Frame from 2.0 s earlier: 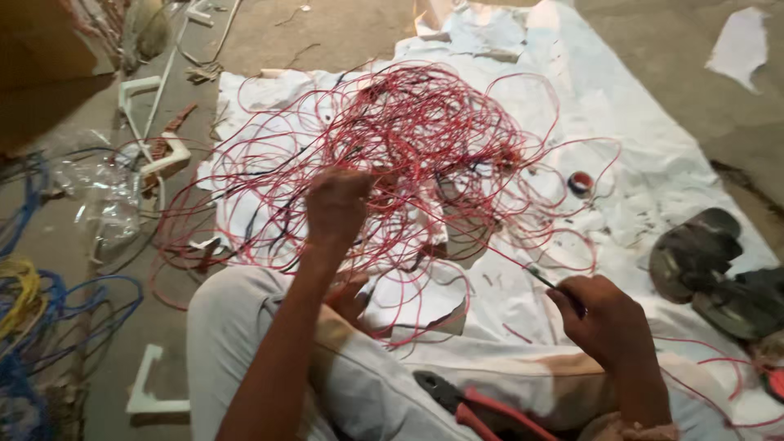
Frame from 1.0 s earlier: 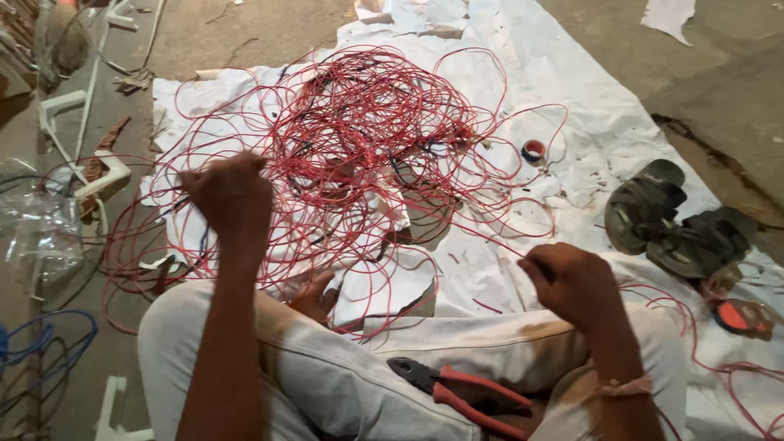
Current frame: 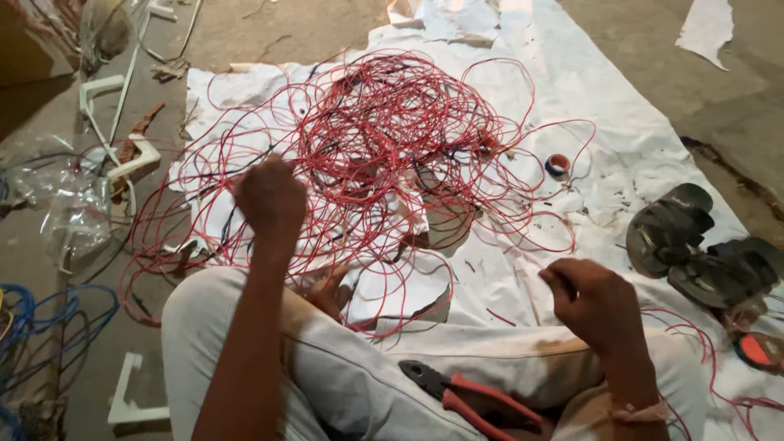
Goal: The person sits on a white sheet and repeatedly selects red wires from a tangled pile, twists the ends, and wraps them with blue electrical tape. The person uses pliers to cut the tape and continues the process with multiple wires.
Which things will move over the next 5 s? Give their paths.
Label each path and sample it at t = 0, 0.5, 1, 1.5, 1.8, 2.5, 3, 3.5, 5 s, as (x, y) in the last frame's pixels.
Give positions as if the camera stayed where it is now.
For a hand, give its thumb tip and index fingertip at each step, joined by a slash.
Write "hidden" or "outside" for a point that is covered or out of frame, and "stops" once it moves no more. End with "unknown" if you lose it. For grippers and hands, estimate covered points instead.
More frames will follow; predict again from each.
long red wire: (453, 239) (488, 257) (472, 229) (489, 248) (478, 248) (474, 244) (507, 270) (478, 239) (523, 256)
left hand: (291, 172)/(288, 167) (456, 247)/(460, 250) (354, 196)/(362, 177) (414, 220)/(422, 220) (391, 203)/(397, 194) (333, 174)/(337, 173) (478, 276)/(489, 255) (363, 178)/(366, 175) (326, 161)/(325, 168)
right hand: (540, 278)/(547, 275) (505, 279)/(514, 279) (544, 281)/(548, 278) (522, 284)/(527, 279) (538, 280)/(543, 275) (537, 288)/(541, 283) (518, 281)/(523, 275) (545, 288)/(551, 287) (715, 357)/(723, 339)

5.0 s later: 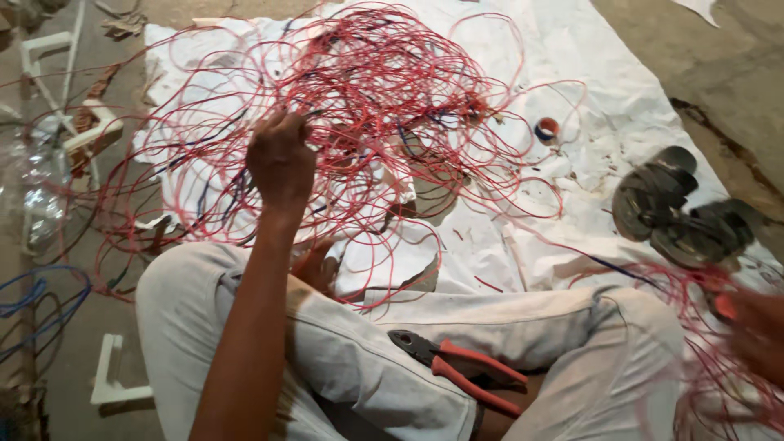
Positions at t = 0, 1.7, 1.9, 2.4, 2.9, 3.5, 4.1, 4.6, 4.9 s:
long red wire: (514, 224) (504, 204) (469, 199) (513, 229) (510, 234) (523, 245) (589, 317) (529, 217) (497, 178)
left hand: (307, 127)/(306, 135) (300, 127)/(304, 126) (399, 175)/(416, 143) (408, 187)/(424, 180) (291, 137)/(292, 127) (506, 272)/(508, 218) (541, 370)/(572, 323) (417, 158)/(410, 169) (240, 90)/(254, 89)
right hand: (696, 317)/(705, 300) (648, 289)/(654, 282) (525, 239)/(543, 254) (590, 282)/(590, 265) (718, 316)/(734, 320) (535, 234)/(537, 236) (598, 305)/(621, 326) (613, 283)/(612, 263) (701, 283)/(698, 272)

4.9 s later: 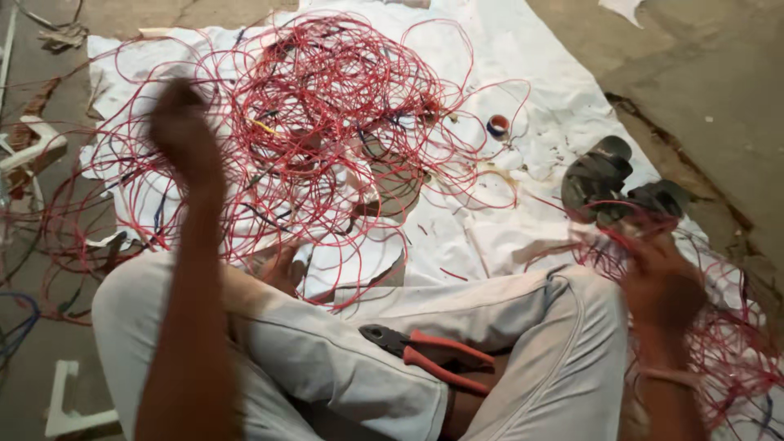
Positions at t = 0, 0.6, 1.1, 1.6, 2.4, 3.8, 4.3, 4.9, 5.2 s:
long red wire: (453, 172) (416, 225) (441, 193) (422, 179) (433, 178) (473, 217) (525, 209) (564, 241) (478, 218)
left hand: (197, 96)/(211, 96) (161, 108)/(171, 102) (405, 191)/(409, 188) (109, 118)/(116, 103) (239, 116)/(240, 125) (191, 115)/(194, 126) (393, 191)/(396, 161) (451, 207)/(460, 203) (285, 122)/(282, 126)
right hand: (640, 256)/(637, 247) (502, 266)/(515, 235) (450, 210)/(457, 213) (610, 237)/(610, 235) (564, 234)/(571, 238) (675, 295)/(686, 295) (671, 251)/(683, 261) (682, 274)/(705, 287) (644, 275)/(668, 288)

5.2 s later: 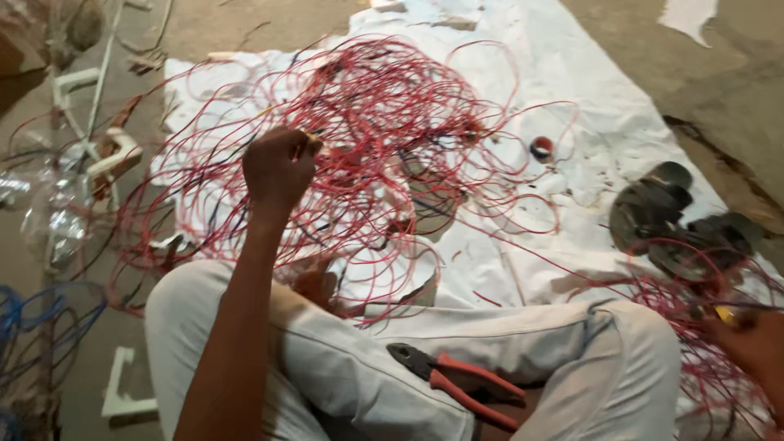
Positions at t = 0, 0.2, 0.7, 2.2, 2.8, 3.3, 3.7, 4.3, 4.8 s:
long red wire: (508, 243) (492, 229) (466, 198) (481, 217) (456, 226) (449, 217) (450, 197) (484, 215) (484, 227)
left hand: (323, 143)/(319, 147) (308, 131)/(298, 141) (309, 137)/(300, 122) (456, 232)/(463, 227) (273, 151)/(268, 117) (272, 132)/(285, 125) (185, 131)/(181, 117) (356, 147)/(370, 134) (347, 159)/(354, 158)
right hand: (693, 314)/(722, 331) (660, 328)/(682, 345) (486, 223)/(495, 232) (473, 229)/(495, 236) (532, 260)/(538, 260) (543, 272)/(544, 265) (653, 260)/(663, 258) (561, 273)/(571, 274) (571, 263)/(584, 257)

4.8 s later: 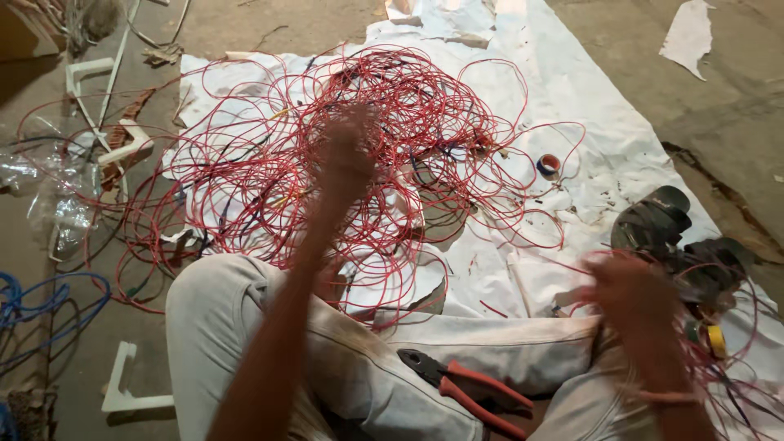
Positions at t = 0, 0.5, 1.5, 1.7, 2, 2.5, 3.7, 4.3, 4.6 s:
long red wire: (502, 235) (467, 216) (545, 255) (538, 231) (494, 182) (486, 213) (481, 217) (539, 225) (490, 204)
left hand: (374, 161)/(380, 161) (250, 129)/(251, 115) (556, 286)/(525, 301) (508, 217)/(504, 220) (214, 76)/(217, 84) (197, 113)/(203, 129) (219, 125)/(203, 90) (502, 228)/(523, 220) (295, 108)/(297, 108)
right hand: (584, 276)/(595, 270) (649, 297)/(658, 299) (546, 254)/(571, 275) (556, 252)/(579, 269) (679, 259)/(699, 276) (708, 313)/(721, 324) (690, 315)/(696, 316) (551, 246)/(571, 258) (646, 293)/(655, 303)

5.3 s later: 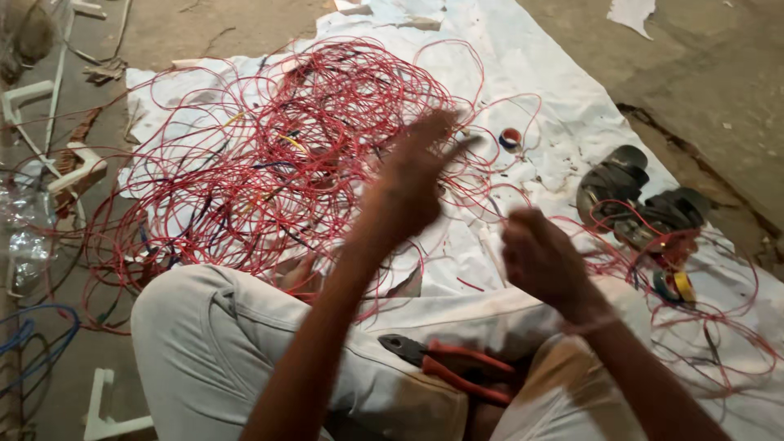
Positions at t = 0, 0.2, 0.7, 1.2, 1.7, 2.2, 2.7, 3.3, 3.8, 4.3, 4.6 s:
long red wire: (497, 214) (468, 197) (488, 207) (478, 192) (439, 191) (452, 194) (429, 184) (412, 178) (414, 190) (438, 162) (424, 179)
left hand: (410, 175)/(436, 140) (444, 204)/(447, 197) (452, 195)/(455, 189) (324, 124)/(317, 112) (363, 163)/(361, 166) (390, 192)/(385, 183) (208, 124)/(211, 121) (394, 189)/(398, 189) (298, 159)/(303, 149) (372, 174)/(374, 130) (410, 185)/(417, 178)
right hand: (509, 240)/(508, 227) (483, 208)/(489, 195) (499, 229)/(505, 215) (583, 241)/(586, 235) (494, 227)/(497, 220) (496, 232)/(495, 215) (554, 237)/(554, 220) (435, 174)/(434, 155) (491, 207)/(485, 200) (489, 191)/(474, 183) (443, 190)/(440, 186)

